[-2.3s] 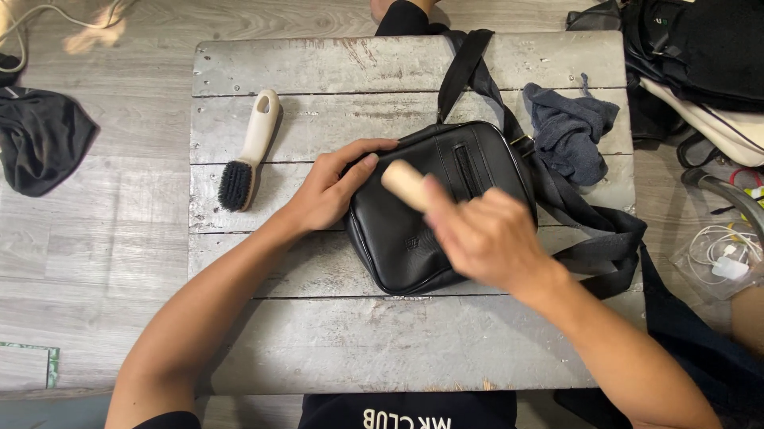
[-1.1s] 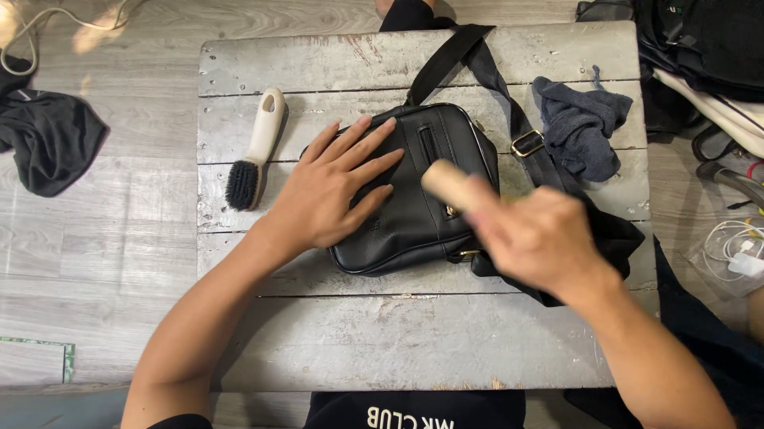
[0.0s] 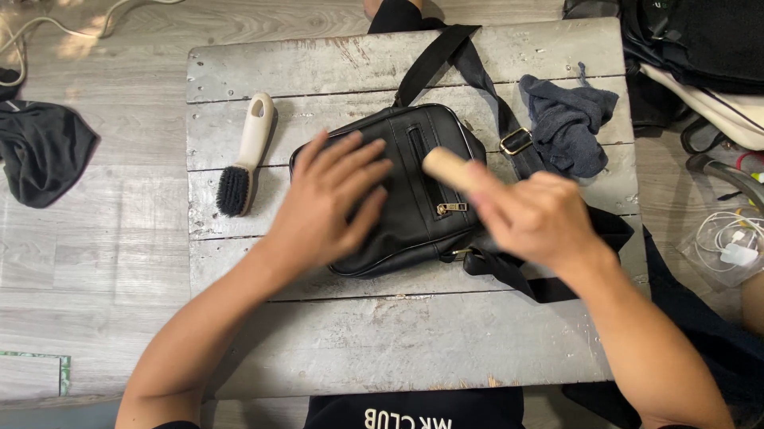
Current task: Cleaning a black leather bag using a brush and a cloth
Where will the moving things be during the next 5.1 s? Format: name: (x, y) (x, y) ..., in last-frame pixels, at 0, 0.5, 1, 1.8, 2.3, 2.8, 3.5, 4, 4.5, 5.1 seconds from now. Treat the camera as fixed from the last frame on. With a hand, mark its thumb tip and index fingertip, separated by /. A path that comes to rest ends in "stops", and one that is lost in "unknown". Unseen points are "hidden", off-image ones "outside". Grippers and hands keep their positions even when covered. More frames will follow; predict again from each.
black leather shoulder bag: (392, 188) (380, 160) (379, 160) (377, 160) (377, 159) (377, 159) (377, 162) (377, 154) stops
wooden-handled brush: (461, 178) (477, 158) (430, 222) (460, 175) (451, 182) (463, 164) (467, 159) (456, 194) (455, 202) (457, 190)
left hand: (380, 198)/(387, 164) (392, 242)/(404, 174) (404, 243)/(391, 156) (405, 243)/(392, 156) (403, 243)/(391, 158) (403, 243)/(393, 159) (399, 242)/(393, 160) (378, 238)/(396, 189) (412, 238)/(407, 174) (405, 231)/(404, 188)
right hand: (481, 185)/(468, 155) (492, 170)/(487, 135) (453, 232)/(429, 204) (480, 178)/(464, 153) (471, 189)/(453, 163) (481, 167)/(466, 141) (482, 172)/(470, 146) (476, 205)/(456, 179) (474, 215)/(443, 191) (466, 204)/(432, 175)

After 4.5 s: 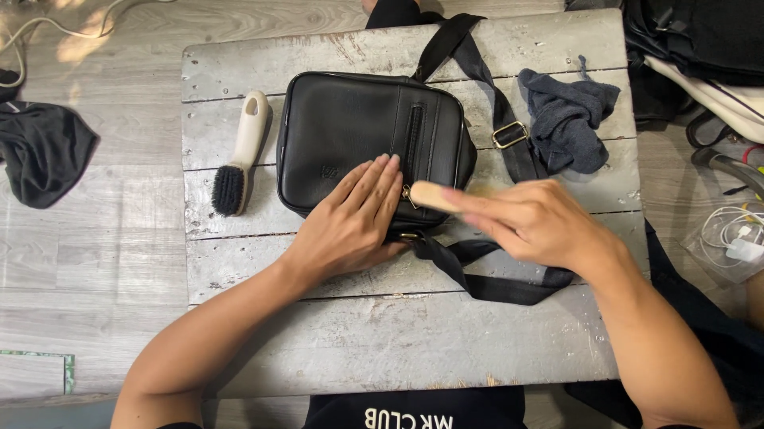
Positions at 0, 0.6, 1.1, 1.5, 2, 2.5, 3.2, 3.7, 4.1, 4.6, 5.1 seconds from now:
black leather shoulder bag: (372, 150) (369, 151) (368, 151) (369, 151) (367, 154) (366, 151) (370, 151) (366, 154) (369, 156) (376, 158) (404, 188)
wooden-handled brush: (451, 200) (452, 189) (443, 200) (445, 170) (442, 138) (443, 161) (450, 185) (446, 186) (371, 196) (325, 135) (322, 133)
dark blue-grey cloth: (567, 118) (567, 118) (567, 118) (567, 118) (567, 118) (567, 118) (567, 118) (567, 118) (567, 118) (582, 89) (462, 160)
left hand: (409, 237)/(403, 173) (401, 230)/(400, 187) (393, 234)/(396, 196) (394, 235)/(397, 196) (395, 237)/(399, 196) (396, 237)/(397, 197) (396, 237)/(397, 195) (419, 238)/(405, 177) (354, 167)/(348, 163) (308, 159)/(319, 132) (341, 145)/(343, 132)
right hand: (471, 214)/(439, 190) (463, 202)/(427, 173) (464, 212)/(438, 193) (456, 182)/(428, 156) (455, 160)/(435, 131) (464, 173)/(441, 153) (476, 198)/(449, 181) (467, 193)/(443, 181) (521, 133)/(543, 82) (571, 83)/(586, 69) (456, 189)/(447, 157)

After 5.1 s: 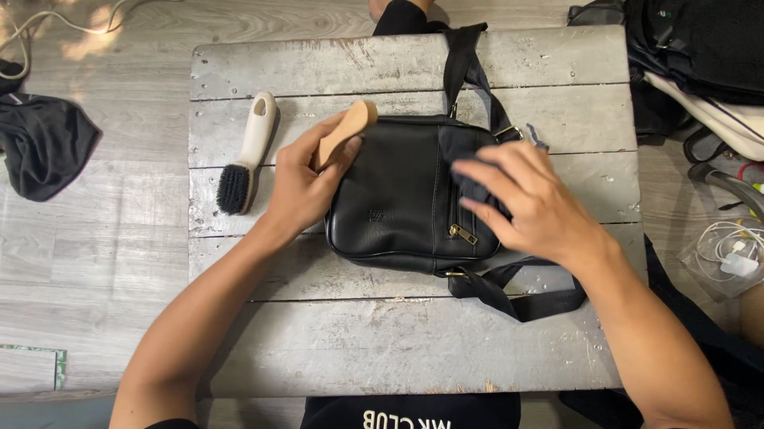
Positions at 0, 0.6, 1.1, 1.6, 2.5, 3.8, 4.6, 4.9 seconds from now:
wooden-handled brush: (339, 136) (338, 134) (324, 122) (330, 124) (332, 124) (318, 118) stops
dark blue-grey cloth: (475, 167) (406, 219) (367, 203) (413, 248) (461, 189) (368, 210) (401, 238) (424, 243)
left hand: (357, 148)/(359, 136) (360, 146)/(364, 140) (353, 137)/(358, 132) (354, 137)/(356, 133) (352, 136)/(357, 135) (342, 137)/(346, 130) stops
right hand: (464, 196)/(457, 165) (425, 237)/(396, 233) (383, 206)/(353, 204) (427, 262)/(395, 259) (464, 170)/(450, 156) (367, 218)/(362, 197) (389, 238)/(391, 222) (430, 248)/(425, 237)

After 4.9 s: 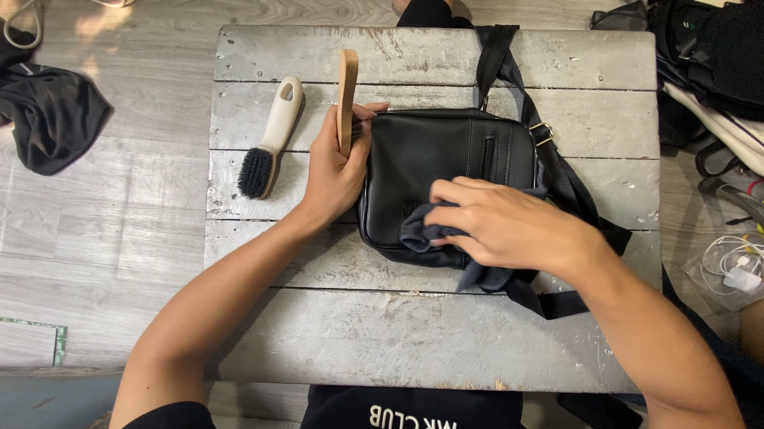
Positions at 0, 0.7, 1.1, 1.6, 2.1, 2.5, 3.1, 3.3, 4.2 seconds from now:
wooden-handled brush: (346, 104) (344, 106) (352, 104) (352, 107) (354, 109) (357, 106) (352, 107) (353, 109) (467, 175)
dark blue-grey cloth: (451, 238) (379, 236) (497, 248) (468, 197) (436, 178) (452, 230) (464, 233) (541, 132) (596, 115)
left hand: (368, 122)/(373, 120) (366, 126)/(370, 123) (370, 131)/(372, 121) (369, 131)/(373, 121) (371, 133)/(376, 123) (371, 134)/(378, 120) (368, 129)/(373, 121) (371, 131)/(370, 118) (440, 203)/(454, 144)
right hand: (448, 243)/(444, 232) (388, 248)/(376, 234) (509, 241)/(487, 232) (454, 188)/(449, 168) (425, 156)/(410, 138) (441, 224)/(427, 214) (468, 222)/(451, 211) (544, 121)/(547, 96) (504, 184)/(486, 155)

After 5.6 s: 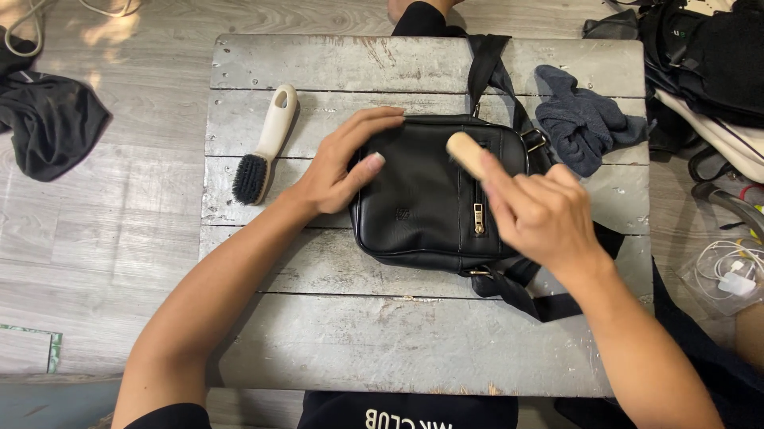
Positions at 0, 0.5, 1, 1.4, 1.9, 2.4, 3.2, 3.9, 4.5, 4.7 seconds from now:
black leather shoulder bag: (441, 191) (439, 207) (450, 227) (446, 228) (445, 229) (422, 209) stops
wooden-handled brush: (479, 164) (436, 198) (433, 203) (460, 181) (519, 158) (507, 171) (452, 221) (450, 214) (448, 217) (416, 257)
left hand: (380, 162)/(404, 121) (385, 142)/(412, 124) (389, 165)/(408, 161) (387, 164)/(406, 159) (438, 175)/(414, 157) (385, 176)/(360, 160) (380, 167)/(369, 138) stops
right hand: (493, 185)/(478, 154) (454, 214)/(433, 188) (457, 219)/(435, 193) (481, 199)/(460, 169) (531, 179)/(527, 147) (517, 189)/(512, 163) (472, 239)/(446, 215) (463, 221)/(454, 195) (465, 227)/(447, 198) (435, 276)/(412, 252)

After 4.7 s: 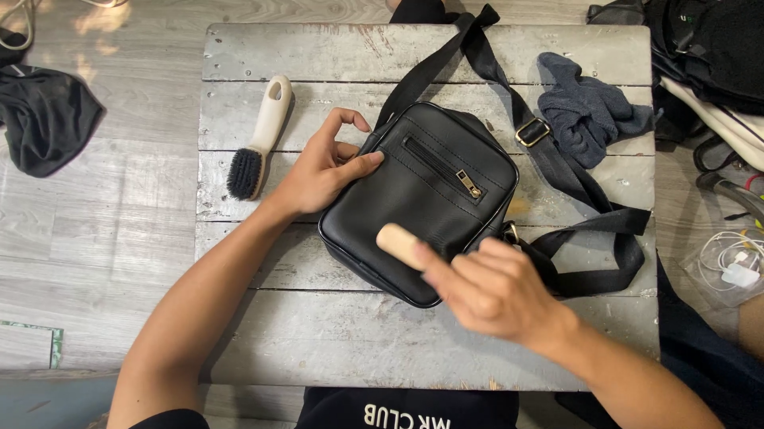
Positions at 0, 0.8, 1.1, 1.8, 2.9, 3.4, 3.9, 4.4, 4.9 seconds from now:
black leather shoulder bag: (418, 203) (437, 223) (438, 224) (437, 222) (420, 207) stops
wooden-handled brush: (414, 253) (408, 256) (402, 255) (401, 259) (420, 256) (422, 258) (473, 194) (426, 258) (421, 274)
left hand: (377, 158)/(366, 128) (382, 167)/(390, 147) (384, 167)/(394, 148) (384, 171)/(395, 152) (373, 162)/(385, 157) (371, 168)/(380, 163) (373, 167)/(380, 162) (371, 162)/(383, 153) (371, 162)/(383, 155)
right hand: (434, 271)/(411, 247) (431, 267)/(403, 249) (429, 258)/(405, 238) (425, 275)/(402, 259) (445, 268)/(419, 244) (442, 271)/(429, 245) (494, 204)/(477, 183) (450, 276)/(422, 255) (451, 281)/(425, 265)

